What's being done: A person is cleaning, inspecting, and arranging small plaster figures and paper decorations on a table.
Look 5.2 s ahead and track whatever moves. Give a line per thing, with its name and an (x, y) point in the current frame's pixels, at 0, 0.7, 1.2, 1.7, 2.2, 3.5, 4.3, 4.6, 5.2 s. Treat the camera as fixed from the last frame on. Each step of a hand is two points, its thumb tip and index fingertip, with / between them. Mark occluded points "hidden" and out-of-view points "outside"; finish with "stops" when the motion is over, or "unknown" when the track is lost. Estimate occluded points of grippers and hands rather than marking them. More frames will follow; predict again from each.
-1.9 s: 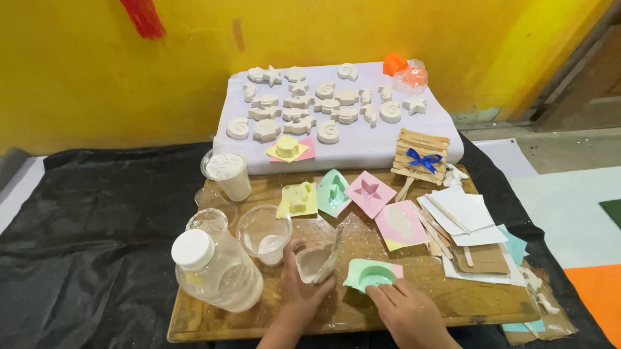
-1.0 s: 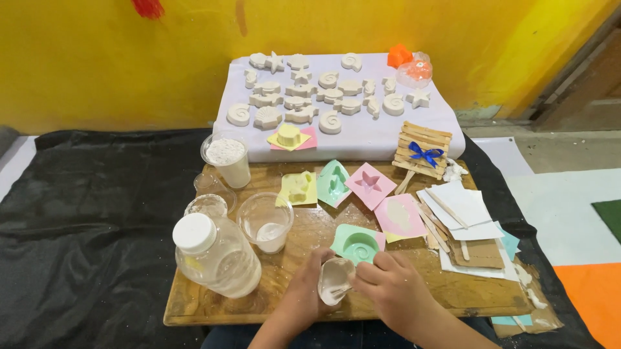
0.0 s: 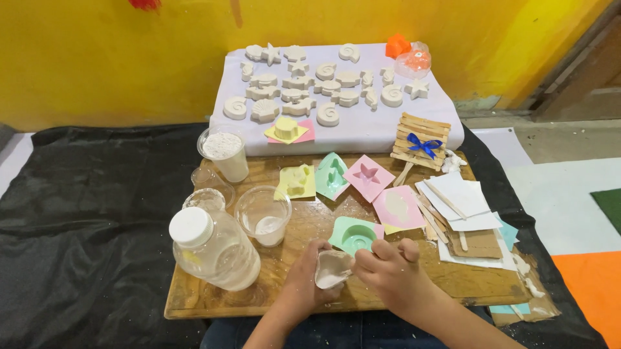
small clear plastic mixing cup: (333, 269) (329, 272) (328, 273) (331, 279) (330, 275) (334, 244) (345, 239) (351, 241) (354, 234)
plaster-coated stirring spoon: (347, 271) (330, 260) (327, 268) (334, 270) (334, 264) (342, 238) (356, 232) (361, 231) hidden
left hand: (340, 291)/(330, 250) (341, 289)/(332, 252) (345, 292)/(335, 254) (338, 288)/(335, 256) (338, 290)/(330, 254) (338, 264)/(335, 227) (339, 251)/(342, 220) (338, 261)/(348, 237) (335, 252)/(346, 231)
right hand: (385, 260)/(374, 280) (357, 254)/(352, 265) (341, 262)/(341, 269) (361, 259)/(362, 276) (361, 257)/(356, 272) (366, 228)/(355, 240) (379, 219)/(374, 234) (378, 221)/(370, 236) (380, 224)/(369, 227)

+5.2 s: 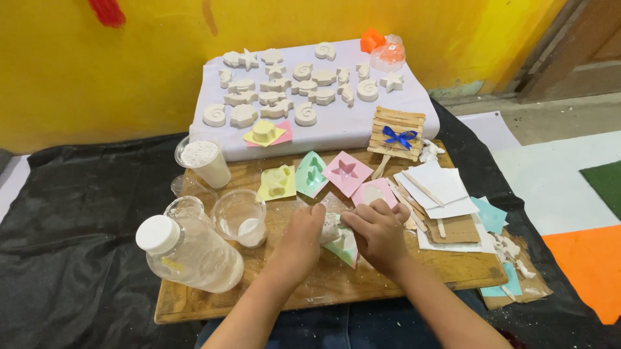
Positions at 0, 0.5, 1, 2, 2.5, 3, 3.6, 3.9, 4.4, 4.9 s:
small clear plastic mixing cup: (328, 229) (327, 226) (327, 226) (338, 223) (342, 225) (346, 225) (335, 231) (336, 236) (339, 237) (337, 232)
left hand: (311, 247)/(320, 226) (307, 244)/(315, 225) (303, 243)/(312, 225) (310, 240)/(321, 222) (316, 238)/(327, 222) (318, 240)/(331, 225) (307, 241)/(336, 219) (304, 239)/(333, 219) (305, 242)/(336, 219) (299, 236)/(329, 214)
right hand: (349, 217)/(341, 220) (351, 222)/(342, 228) (346, 227)/(338, 233) (365, 230)/(357, 233) (367, 233)/(358, 234) (368, 234)/(358, 235) (358, 231)/(355, 230) (376, 236)/(369, 236) (385, 239)/(374, 237) (384, 237)/(375, 233)

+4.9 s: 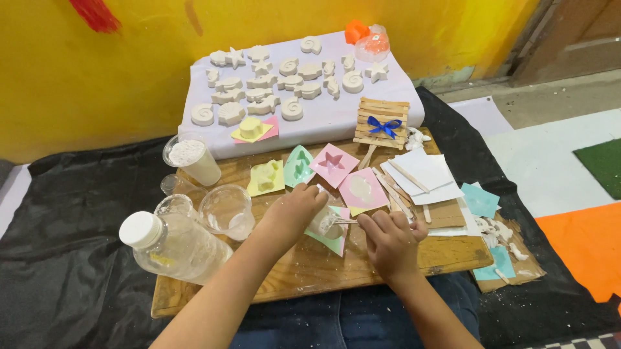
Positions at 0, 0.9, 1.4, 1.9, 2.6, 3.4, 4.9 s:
plaster-coated stirring spoon: (344, 221) (332, 217) (333, 217) (340, 215) (342, 219) (343, 224) (335, 219)
right hand: (371, 225)/(362, 221) (339, 219)/(336, 218) (350, 216)/(346, 218) (349, 215)/(346, 217) (355, 229)/(340, 232) (364, 223)/(348, 222) (349, 226)/(341, 224)

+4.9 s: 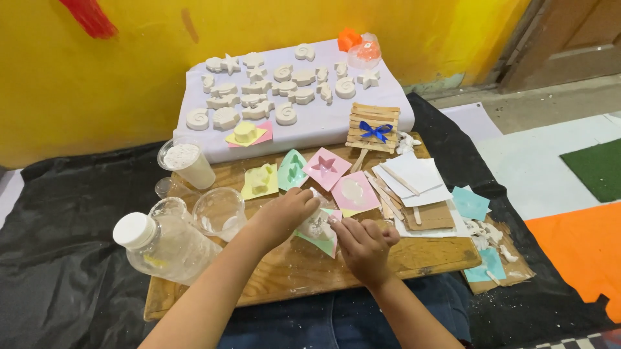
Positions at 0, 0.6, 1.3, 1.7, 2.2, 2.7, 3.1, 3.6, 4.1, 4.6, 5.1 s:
small clear plastic mixing cup: (315, 224) (309, 223) (302, 220) (303, 218) (304, 217) (306, 221) (302, 216) (301, 217) (299, 218) (300, 220) (303, 229)
plaster-coated stirring spoon: (328, 221) (325, 221) (309, 221) (312, 211) (308, 211) (314, 214) (315, 210) (308, 205) (305, 208) (311, 218) (310, 223)
left hand: (282, 225)/(309, 209) (285, 224)/(309, 203) (297, 236)/(310, 200) (298, 236)/(311, 198) (299, 237)/(310, 198) (300, 236)/(311, 201) (301, 233)/(308, 194) (303, 236)/(310, 196) (303, 236)/(308, 197) (303, 237)/(308, 196) (304, 243)/(310, 207)
right hand: (342, 228)/(334, 226) (335, 228)/(330, 224) (319, 227)/(317, 225) (322, 216)/(327, 218) (323, 211)/(323, 216) (332, 218)/(328, 215) (335, 217)/(327, 215) (322, 207)/(324, 210) (317, 216)/(320, 219) (327, 225)/(324, 225) (317, 226)/(315, 227)

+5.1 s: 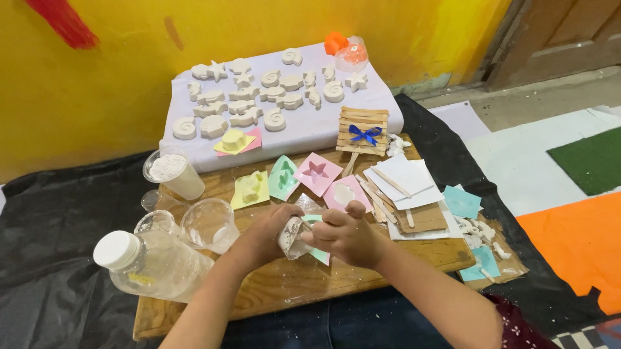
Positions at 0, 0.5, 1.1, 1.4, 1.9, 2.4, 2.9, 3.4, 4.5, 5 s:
small clear plastic mixing cup: (295, 238) (301, 233) (300, 227) (308, 230) (305, 225) (302, 223) (301, 227) (304, 228) (307, 230) (309, 231)
plaster-coated stirring spoon: (302, 233) (308, 236) (311, 226) (324, 229) (325, 231) (325, 228) (325, 228) (310, 227) (322, 229) (320, 231)
left hand: (297, 252)/(302, 215) (295, 251)/(306, 213) (288, 246)/(303, 207) (287, 243)/(307, 213) (267, 229)/(294, 208) (270, 230)/(295, 210) (274, 232)/(295, 210) (289, 253)/(303, 219) (285, 243)/(305, 213) (288, 239)/(309, 212)
right hand: (308, 235)/(307, 236) (319, 247)/(317, 243) (323, 234)/(314, 226) (345, 228)/(330, 226) (359, 236)/(339, 233) (352, 231)/(339, 229) (355, 233)/(341, 231) (329, 227)/(313, 222) (341, 232)/(330, 228) (335, 238)/(328, 232)

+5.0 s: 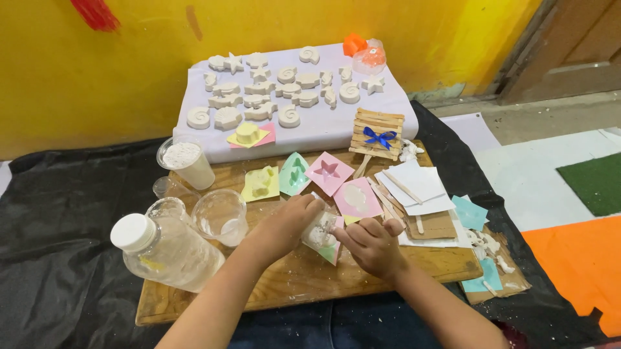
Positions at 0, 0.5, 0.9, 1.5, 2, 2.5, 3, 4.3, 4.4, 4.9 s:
small clear plastic mixing cup: (319, 229) (312, 226) (289, 256) (288, 258) (282, 251) (276, 251) stops
plaster-coated stirring spoon: (329, 230) (341, 230) (338, 232) (340, 230) (333, 226) (284, 237) stops
green round spiral-shell silicone mold: (325, 242) (325, 242) (325, 242) (325, 242) (325, 242) (325, 242) (321, 231) stops
left hand: (297, 235)/(321, 210) (279, 231)/(306, 206) (299, 269)/(278, 240) (303, 274)/(278, 240) (293, 270)/(270, 236) (289, 266)/(264, 236) stops
right hand: (344, 238)/(337, 231) (370, 239)/(358, 234) (366, 236)/(355, 236) (377, 236)/(360, 237) (359, 235)/(354, 230) (348, 221)/(351, 215) (333, 235)/(342, 222) (336, 232)/(339, 228) (341, 229)/(347, 221) (342, 235)/(351, 221)

